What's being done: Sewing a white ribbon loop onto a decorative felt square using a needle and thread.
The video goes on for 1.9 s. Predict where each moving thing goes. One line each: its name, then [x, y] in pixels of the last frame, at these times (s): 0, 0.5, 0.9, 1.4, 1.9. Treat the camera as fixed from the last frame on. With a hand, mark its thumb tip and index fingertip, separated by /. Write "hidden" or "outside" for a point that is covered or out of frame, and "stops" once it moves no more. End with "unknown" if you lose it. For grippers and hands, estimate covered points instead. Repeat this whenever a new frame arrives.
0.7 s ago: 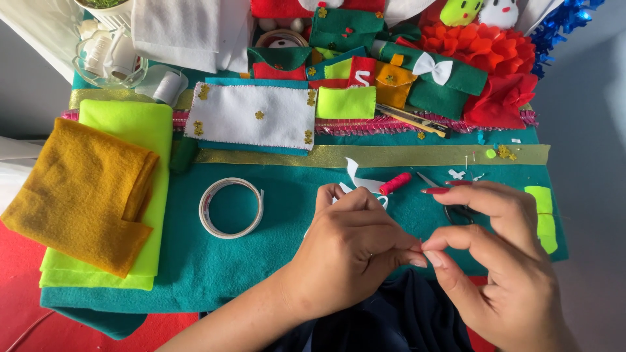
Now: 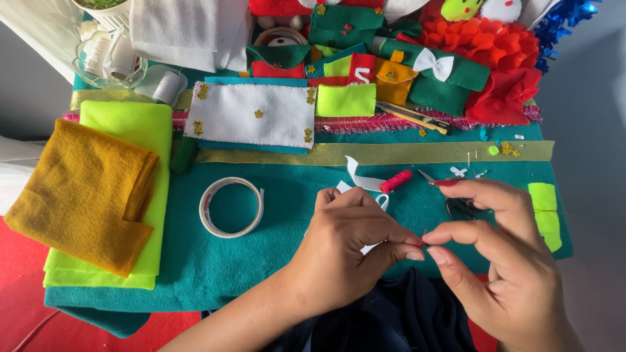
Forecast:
right hand: [439, 244]/[429, 240] [429, 237]/[424, 243] [441, 230]/[433, 240] [452, 229]/[444, 219] [424, 236]/[420, 239]

